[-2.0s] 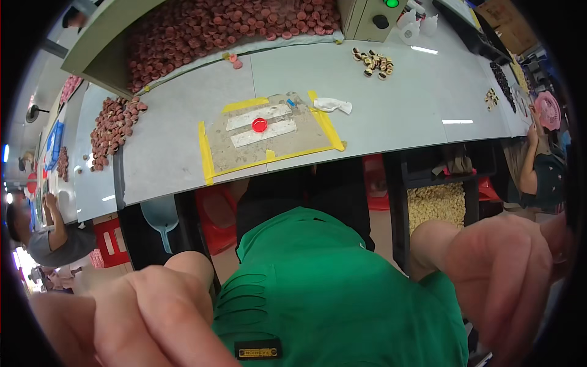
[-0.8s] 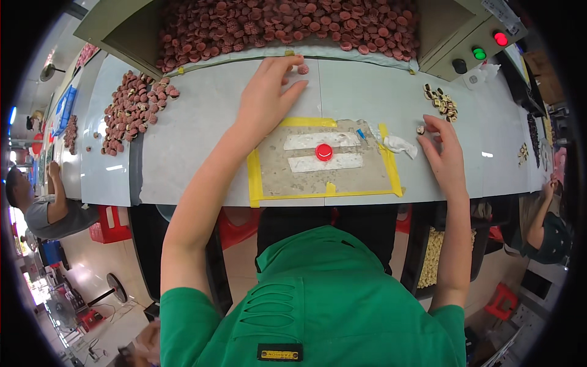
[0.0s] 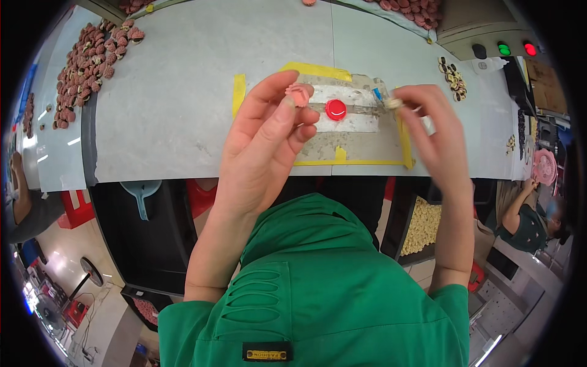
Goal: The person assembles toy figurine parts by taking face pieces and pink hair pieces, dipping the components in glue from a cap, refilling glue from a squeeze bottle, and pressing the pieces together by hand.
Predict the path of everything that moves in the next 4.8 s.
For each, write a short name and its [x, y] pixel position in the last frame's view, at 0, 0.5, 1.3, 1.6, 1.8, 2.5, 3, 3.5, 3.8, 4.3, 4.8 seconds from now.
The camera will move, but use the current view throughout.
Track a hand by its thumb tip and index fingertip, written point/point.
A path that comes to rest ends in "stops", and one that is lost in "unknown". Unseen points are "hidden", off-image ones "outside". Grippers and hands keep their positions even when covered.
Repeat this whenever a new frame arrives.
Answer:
pink hair piece: [297, 95] [302, 108] [315, 111] [319, 114] [333, 125] [348, 146] [375, 154] [375, 152] [281, 86] [142, 29] [132, 37]
cream and black face piece: [393, 104] [336, 111] [348, 109] [329, 116] [342, 126] [356, 149] [371, 152] [375, 147] [282, 85] [143, 33] [132, 42]
pink hair piece: [309, 2] [309, 2] [309, 2] [309, 2] [309, 2] [309, 2] [309, 2] [309, 2] [309, 2] [309, 2] [306, 49]
cream and black face piece: hidden hidden hidden hidden hidden hidden hidden hidden hidden [458, 101] [435, 102]
left hand: [286, 106]/[295, 74] [285, 109]/[300, 82] [296, 114]/[311, 90] [312, 121]/[322, 99] [325, 136]/[330, 115] [349, 149]/[333, 92] [371, 137]/[373, 116] [377, 137]/[373, 120] [357, 152]/[355, 127] [150, 38]/[146, 18] [286, 17]/[283, 8]
right hand: [408, 110]/[405, 95] [355, 119]/[349, 104] [362, 116]/[353, 99] [342, 126]/[336, 109] [341, 136]/[342, 119] [344, 161]/[347, 143] [378, 167]/[371, 140] [382, 158]/[371, 142] [377, 168]/[369, 148] [456, 108]/[462, 100] [447, 108]/[446, 101]

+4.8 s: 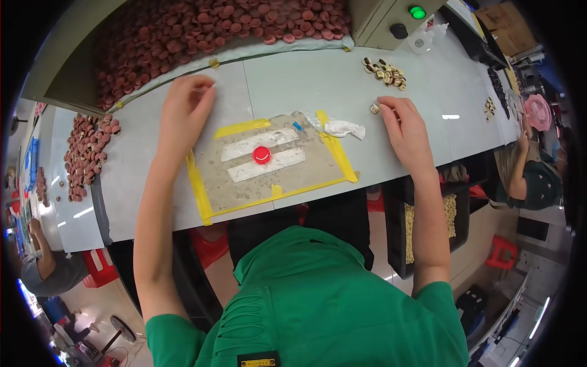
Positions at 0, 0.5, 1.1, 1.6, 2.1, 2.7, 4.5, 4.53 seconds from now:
pink hair piece: [234, 110] [243, 174] [239, 166] [237, 169] [244, 171] [259, 187] hidden hidden
cream and black face piece: [374, 108] [370, 126] [273, 155] [265, 155] [254, 167] [265, 188] hidden hidden
left hand: [215, 92]/[212, 83] [239, 181]/[242, 155] [227, 173]/[236, 149] [229, 175]/[235, 153] [242, 181]/[243, 160] [255, 195]/[248, 155] [147, 135]/[144, 117] [156, 126]/[154, 108]
right hand: [387, 110]/[386, 103] [375, 132]/[377, 123] [283, 161]/[282, 148] [275, 159]/[272, 149] [258, 176]/[256, 163] [265, 195]/[258, 167] [387, 83]/[389, 75] [388, 83]/[390, 75]

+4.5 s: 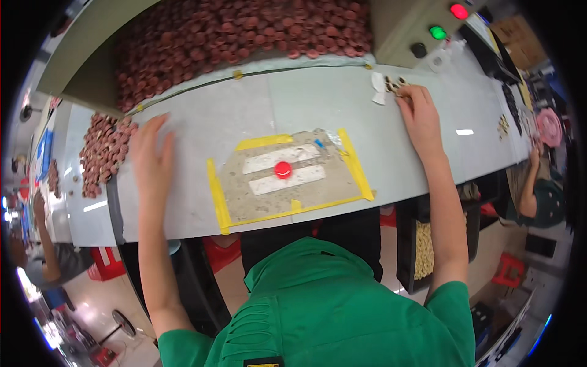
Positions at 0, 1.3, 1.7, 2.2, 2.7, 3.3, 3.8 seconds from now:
pink hair piece: hidden [264, 190] [251, 186] [253, 185] [262, 189] [277, 206] [303, 208]
cream and black face piece: [400, 92] [344, 151] [278, 174] [282, 169] [265, 193] [283, 206] hidden
left hand: [172, 137]/[170, 119] [262, 200]/[262, 175] [249, 194]/[252, 166] [243, 190]/[250, 172] [255, 192]/[268, 177] [267, 197]/[262, 164] [293, 203]/[295, 170]
right hand: [402, 101]/[404, 93] [353, 155]/[350, 144] [290, 178]/[284, 169] [293, 174]/[286, 164] [275, 197]/[265, 186] [276, 216]/[265, 198] [305, 215]/[293, 197]

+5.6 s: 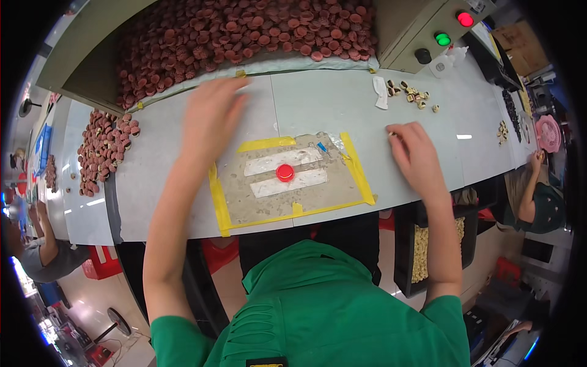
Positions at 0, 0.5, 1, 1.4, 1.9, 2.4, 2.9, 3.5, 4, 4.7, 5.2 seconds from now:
pink hair piece: hidden [284, 74] [254, 187] [251, 184] [254, 187] [262, 194] [282, 203] [308, 207] [255, 199] hidden hidden
cream and black face piece: [392, 134] [383, 141] [326, 167] [277, 179] [268, 183] [268, 193] [288, 203] [303, 207] [254, 204] hidden hidden
pink hair piece: [316, 56] [316, 56] [316, 56] [316, 56] [316, 56] [316, 56] [316, 56] [316, 56] [316, 56] [303, 58] [250, 161]
left hand: [245, 98]/[247, 80] [289, 80]/[289, 71] [256, 197]/[254, 172] [245, 190]/[250, 166] [242, 192]/[254, 173] [257, 201]/[259, 177] [270, 209]/[266, 165] [293, 195]/[308, 175] [254, 205]/[253, 182] [300, 71]/[302, 58] [254, 170]/[250, 145]
right hand: [398, 139]/[397, 128] [389, 148]/[386, 129] [337, 170]/[334, 158] [287, 182]/[286, 175] [278, 190]/[272, 174] [272, 201]/[272, 185] [282, 218]/[276, 199] [315, 210]/[300, 196] [357, 183]/[349, 165] [387, 145]/[386, 135] [386, 145]/[382, 132]

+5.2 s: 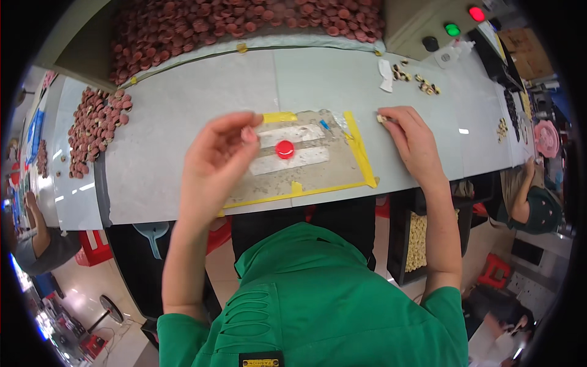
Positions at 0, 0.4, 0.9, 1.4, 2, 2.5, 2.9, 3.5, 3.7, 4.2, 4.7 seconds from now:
pink hair piece: [249, 135] [264, 155] [260, 151] [261, 150] [273, 162] [281, 175] [293, 169] [307, 163] [303, 172] [118, 107] hidden
cream and black face piece: [382, 118] [369, 117] [281, 154] [279, 151] [274, 162] [283, 176] [290, 170] [299, 163] [295, 171] hidden hidden
cream and black face piece: hidden hidden hidden hidden hidden hidden hidden hidden hidden [398, 78] [370, 125]
left hand: [255, 141]/[252, 115] [254, 162]/[262, 137] [241, 160]/[251, 135] [240, 160]/[251, 136] [266, 172]/[263, 147] [270, 178]/[251, 131] [327, 173]/[328, 136] [295, 152]/[304, 130] [283, 170]/[290, 143] [135, 120]/[129, 107] [239, 42]/[232, 35]
right hand: [391, 125]/[387, 112] [376, 123]/[373, 113] [293, 159]/[287, 147] [291, 157]/[285, 146] [278, 172]/[274, 153] [284, 189]/[274, 168] [340, 172]/[329, 156] [314, 163]/[299, 155] [302, 179]/[287, 170] [397, 88]/[398, 75] [376, 127]/[372, 117]

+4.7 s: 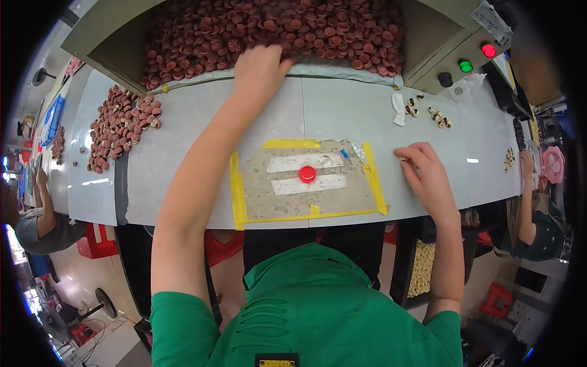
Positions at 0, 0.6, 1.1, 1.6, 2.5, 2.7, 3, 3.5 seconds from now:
pink hair piece: hidden [277, 147] [284, 173] [287, 171] [302, 176] [303, 175] [309, 182] [315, 186]
cream and black face piece: [404, 159] [386, 144] [384, 149] [314, 172] [318, 172] [309, 176] [316, 183] [320, 190]
left hand: [287, 62]/[281, 54] [272, 152]/[277, 134] [270, 173]/[289, 156] [280, 176]/[288, 153] [291, 179]/[300, 164] [300, 184]/[304, 168] [303, 190]/[307, 174] [309, 195]/[312, 180]
right hand: [408, 161]/[406, 151] [390, 154]/[389, 135] [395, 153]/[389, 143] [327, 176]/[321, 165] [325, 178]/[316, 165] [320, 184]/[315, 171] [321, 193]/[318, 177] [326, 194]/[328, 179]

